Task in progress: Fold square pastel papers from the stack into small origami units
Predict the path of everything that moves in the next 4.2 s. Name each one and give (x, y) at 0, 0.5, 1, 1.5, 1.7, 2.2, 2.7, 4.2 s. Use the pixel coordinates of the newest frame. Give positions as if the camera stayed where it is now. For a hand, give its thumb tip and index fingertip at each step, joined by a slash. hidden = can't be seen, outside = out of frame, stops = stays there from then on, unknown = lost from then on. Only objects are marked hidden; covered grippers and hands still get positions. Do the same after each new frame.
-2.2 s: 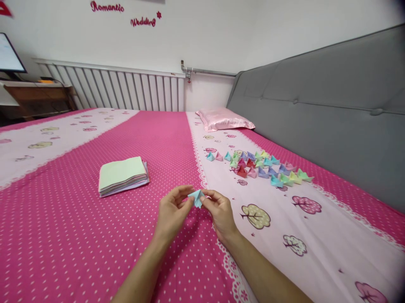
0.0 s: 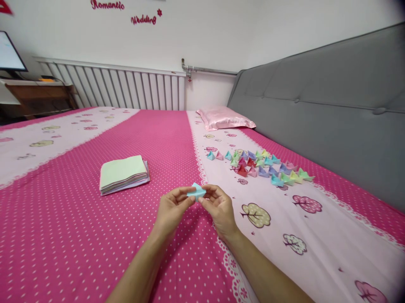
left hand: (198, 197)/(196, 190) (197, 197)/(196, 187) (195, 197)/(197, 193) (197, 197)/(196, 196) (197, 196)/(196, 198) (201, 199)/(200, 189) (202, 200)/(198, 194) (205, 204)/(209, 199)
right hand: (201, 198)/(203, 188) (200, 197)/(201, 186) (200, 196)/(199, 192) (198, 198)/(198, 195) (198, 199)/(198, 197) (203, 192)/(200, 191) (202, 194)/(201, 195) (201, 196)/(204, 196)

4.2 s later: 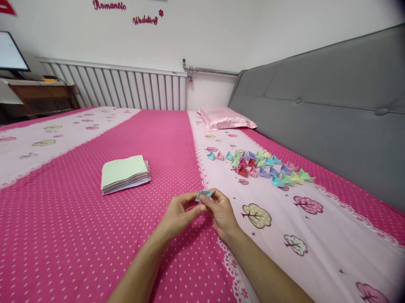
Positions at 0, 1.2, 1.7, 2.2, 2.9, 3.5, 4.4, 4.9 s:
light blue origami boat: (204, 195) (194, 200) (193, 201) (195, 201) (194, 193) (196, 194) (200, 201) (198, 203)
left hand: (206, 204)/(210, 198) (195, 201)/(197, 200) (193, 201)/(195, 201) (192, 196)/(195, 194) (190, 191)/(192, 189) (194, 193)/(196, 190) (197, 199)/(197, 195) (194, 198)/(192, 194)
right hand: (202, 196)/(205, 196) (199, 201)/(196, 196) (199, 203)/(197, 198) (203, 201)/(201, 200) (206, 197)/(206, 197) (203, 197)/(206, 194) (201, 202)/(203, 194) (201, 205)/(196, 200)

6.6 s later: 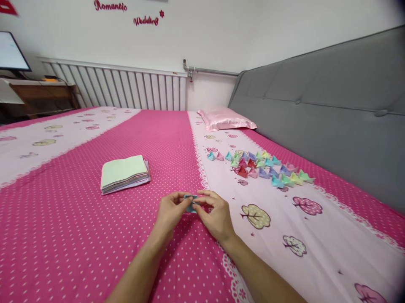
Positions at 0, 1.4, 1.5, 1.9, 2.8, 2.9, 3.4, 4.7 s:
light blue origami boat: (191, 204) (194, 198) (192, 198) (189, 201) (189, 201) (190, 201) (190, 199) (208, 182)
left hand: (196, 198)/(193, 198) (197, 199)/(195, 187) (198, 200)/(195, 188) (196, 199)/(192, 188) (196, 200)/(191, 188) (196, 201)/(191, 188) (192, 198)/(193, 194) (177, 187)/(183, 186)
right hand: (197, 204)/(192, 200) (193, 207)/(191, 190) (193, 210)/(190, 190) (192, 213)/(188, 193) (195, 212)/(190, 200) (195, 213)/(190, 199) (193, 209)/(194, 197) (219, 189)/(213, 186)

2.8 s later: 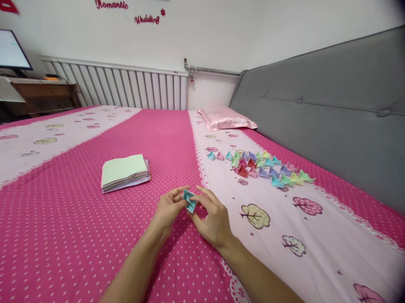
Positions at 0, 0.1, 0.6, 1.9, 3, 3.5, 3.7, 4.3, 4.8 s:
light blue origami boat: (189, 200) (190, 200) (190, 198) (207, 182) (265, 177) (268, 183) stops
left hand: (196, 200)/(191, 187) (196, 201)/(191, 187) (192, 197)/(193, 193) (177, 186)/(184, 185) (175, 184)/(181, 185) (139, 181)/(149, 181) (102, 184)/(111, 181) (34, 211)/(46, 202) (34, 212)/(44, 204)
right hand: (195, 211)/(190, 199) (195, 212)/(190, 199) (193, 208)/(194, 196) (219, 188)/(213, 185) (270, 178)/(266, 175) (193, 175)/(192, 168) (157, 175)/(156, 169) (127, 184)/(123, 178) (128, 183)/(126, 179)

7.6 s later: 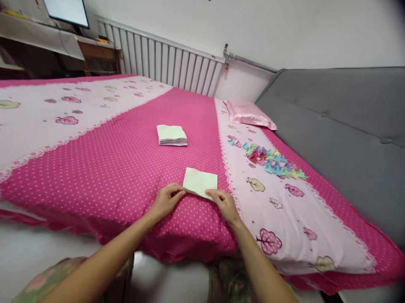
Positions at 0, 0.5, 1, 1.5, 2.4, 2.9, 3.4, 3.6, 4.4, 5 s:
pale green paper square: (200, 183) (200, 186) (200, 185) (200, 187) (240, 177) (220, 177) (211, 178) (211, 178) (198, 191) (199, 197)
pale green paper square: (200, 183) (200, 184) (200, 183) (199, 184) (192, 166) (169, 98) (171, 130) stops
left hand: (186, 193)/(189, 193) (185, 192)/(189, 192) (185, 192)/(189, 192) (185, 193)/(188, 188) (175, 161)/(179, 157) (161, 96)/(160, 86) (163, 139)/(167, 136) (163, 139)/(166, 135) (161, 170)/(159, 157) (205, 205)/(203, 187)
right hand: (211, 193)/(206, 192) (203, 200)/(203, 196) (202, 199)/(202, 196) (204, 196)/(202, 196) (245, 186)/(245, 184) (224, 187)/(222, 187) (216, 189)/(215, 188) (215, 189)/(214, 188) (210, 205)/(204, 203) (222, 194)/(219, 184)

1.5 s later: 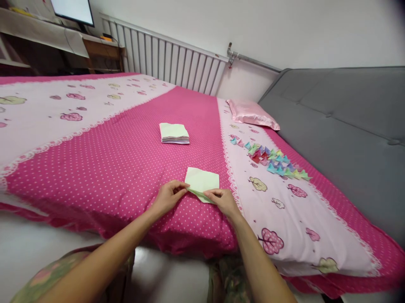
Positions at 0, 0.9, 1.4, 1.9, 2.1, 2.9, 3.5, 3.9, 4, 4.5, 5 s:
pale green paper square: (202, 184) (242, 175) (222, 175) (213, 175) (213, 176) (200, 189) (201, 194) (200, 192) (200, 191) (197, 193) (194, 194)
pale green paper square: (201, 182) (194, 163) (172, 94) (173, 128) stops
left hand: (187, 190)/(189, 185) (177, 157)/(181, 154) (164, 93)/(163, 82) (165, 137)/(169, 134) (165, 136)/(168, 133) (163, 167)/(161, 154) (207, 202)/(205, 184) (203, 201)/(207, 184) (202, 201)/(207, 184) (199, 209)/(196, 180) (190, 206)/(186, 177)
right hand: (206, 193)/(203, 193) (247, 184)/(247, 182) (225, 185)/(224, 185) (218, 186)/(216, 186) (217, 187)/(216, 186) (212, 202)/(206, 201) (224, 191)/(221, 182) (191, 186)/(196, 172) (190, 186)/(196, 173) (194, 188)/(200, 177) (201, 190)/(209, 179)

